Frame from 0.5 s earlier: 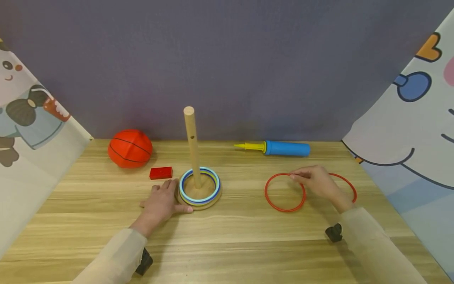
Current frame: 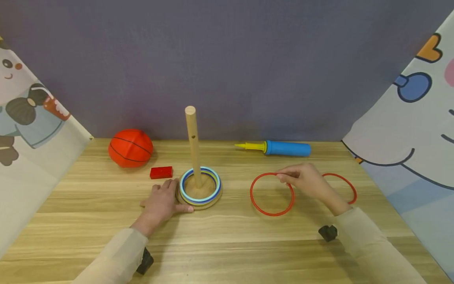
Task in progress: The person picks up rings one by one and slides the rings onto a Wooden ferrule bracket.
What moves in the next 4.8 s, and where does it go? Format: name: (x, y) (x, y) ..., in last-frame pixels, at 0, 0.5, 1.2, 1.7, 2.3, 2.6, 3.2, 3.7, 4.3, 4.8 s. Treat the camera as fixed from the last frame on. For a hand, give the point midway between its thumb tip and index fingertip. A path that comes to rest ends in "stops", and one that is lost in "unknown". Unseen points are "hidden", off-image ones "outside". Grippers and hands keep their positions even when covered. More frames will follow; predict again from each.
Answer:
red plastic ring: (272, 194) (256, 196) (230, 174) (202, 129) (199, 129) (200, 143) (202, 172) (200, 182) stops
right hand: (281, 177) (264, 176) (236, 148) (213, 103) (209, 108) (209, 124) (209, 157) (206, 166) stops

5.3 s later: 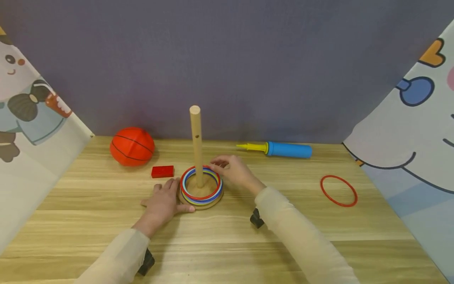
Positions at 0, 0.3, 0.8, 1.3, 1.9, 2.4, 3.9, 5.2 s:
red plastic ring: (339, 191) (339, 191) (339, 191) (339, 191) (339, 191) (339, 191) (339, 194) (299, 178)
right hand: (211, 166) (222, 167) (252, 167) (291, 171) (336, 176) (353, 179) (352, 184) (306, 159)

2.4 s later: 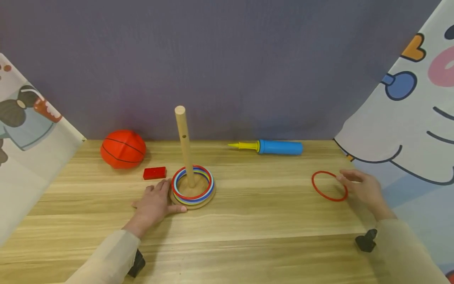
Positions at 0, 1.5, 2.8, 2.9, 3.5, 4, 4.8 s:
red plastic ring: (330, 186) (328, 189) (285, 174) (276, 172) (228, 158) (198, 132) (189, 144)
right hand: (343, 175) (341, 179) (293, 156) (286, 154) (240, 136) (213, 108) (202, 126)

